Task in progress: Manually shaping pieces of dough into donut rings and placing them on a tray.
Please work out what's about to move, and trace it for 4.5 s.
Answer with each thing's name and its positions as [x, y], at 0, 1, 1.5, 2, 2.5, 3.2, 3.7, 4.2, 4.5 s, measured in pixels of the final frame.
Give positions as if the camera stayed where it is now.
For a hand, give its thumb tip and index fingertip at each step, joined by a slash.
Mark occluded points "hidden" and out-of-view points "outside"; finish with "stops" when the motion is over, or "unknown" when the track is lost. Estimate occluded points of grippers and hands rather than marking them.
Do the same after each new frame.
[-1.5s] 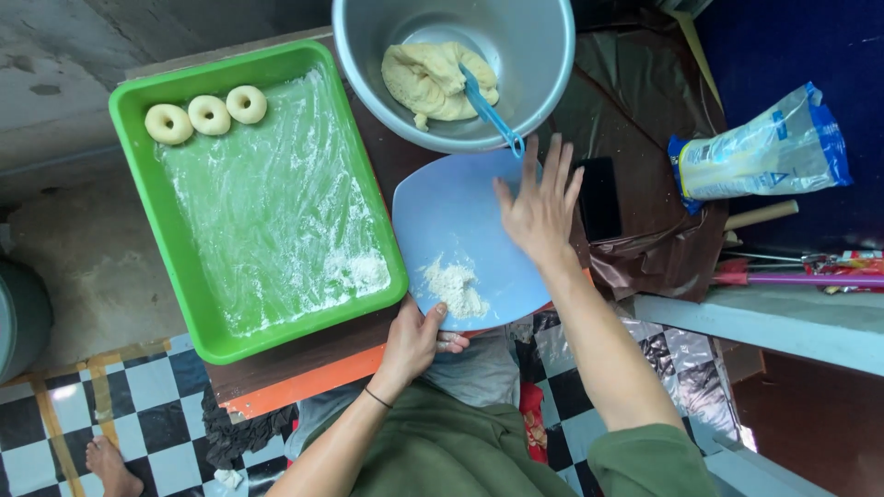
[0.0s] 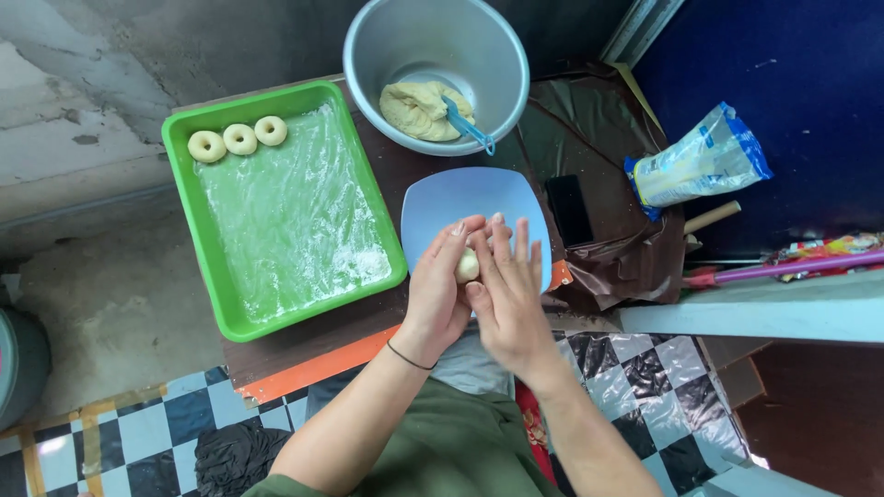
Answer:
small piece of pale dough: [467, 265] [481, 295] [496, 275] [509, 270] [521, 265] [493, 269] [488, 275] [491, 262] [479, 264]
left hand: [462, 225]/[483, 219] [463, 242]/[520, 235] [464, 213]/[530, 208] [516, 188]/[570, 186] [488, 214]/[535, 201] [467, 240]/[499, 219] [460, 262]/[486, 245] [465, 258]/[492, 245] [468, 271]/[469, 245]
right hand: [469, 284]/[470, 233] [534, 295]/[506, 255] [507, 285]/[510, 230] [554, 243]/[552, 209] [524, 282]/[546, 242] [487, 280]/[498, 228] [475, 286]/[504, 233] [492, 272]/[501, 241] [497, 270]/[498, 249]

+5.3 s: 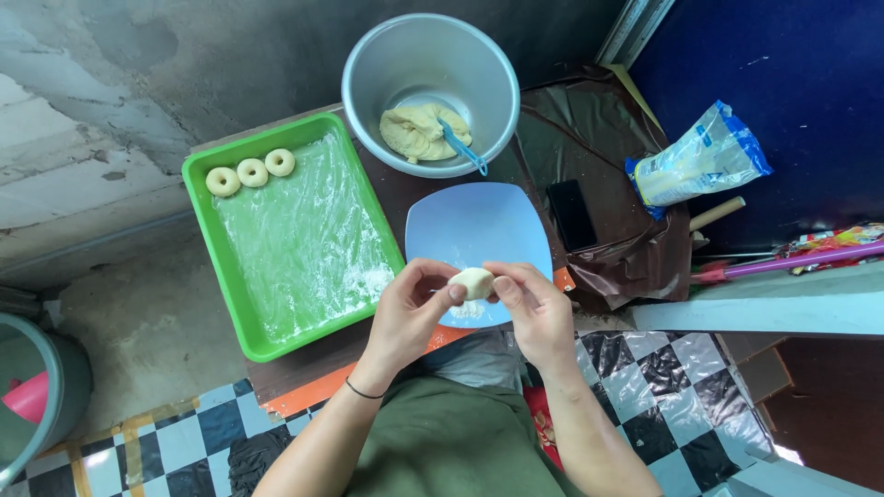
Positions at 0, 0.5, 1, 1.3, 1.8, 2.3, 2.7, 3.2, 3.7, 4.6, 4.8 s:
small piece of pale dough: [472, 283] [463, 274] [459, 272] [473, 259] [450, 262] [462, 267] [460, 268] [452, 264] [463, 271] [461, 273] [452, 270]
left hand: [464, 289]/[459, 275] [468, 280]/[465, 262] [463, 265]/[460, 255] [473, 260]/[468, 249] [446, 249]/[444, 249] [471, 276]/[463, 263] [460, 251]/[458, 251] [452, 248]/[449, 248] [454, 256]/[459, 265] [464, 249]/[459, 260] [460, 244]/[454, 249]
right hand: [491, 282]/[488, 267] [483, 275]/[481, 257] [480, 271]/[476, 255] [479, 266]/[481, 248] [463, 272]/[468, 250] [477, 254]/[473, 244] [471, 266]/[468, 255] [463, 268]/[466, 257] [476, 252]/[472, 254] [468, 259]/[466, 255] [461, 273]/[463, 259]

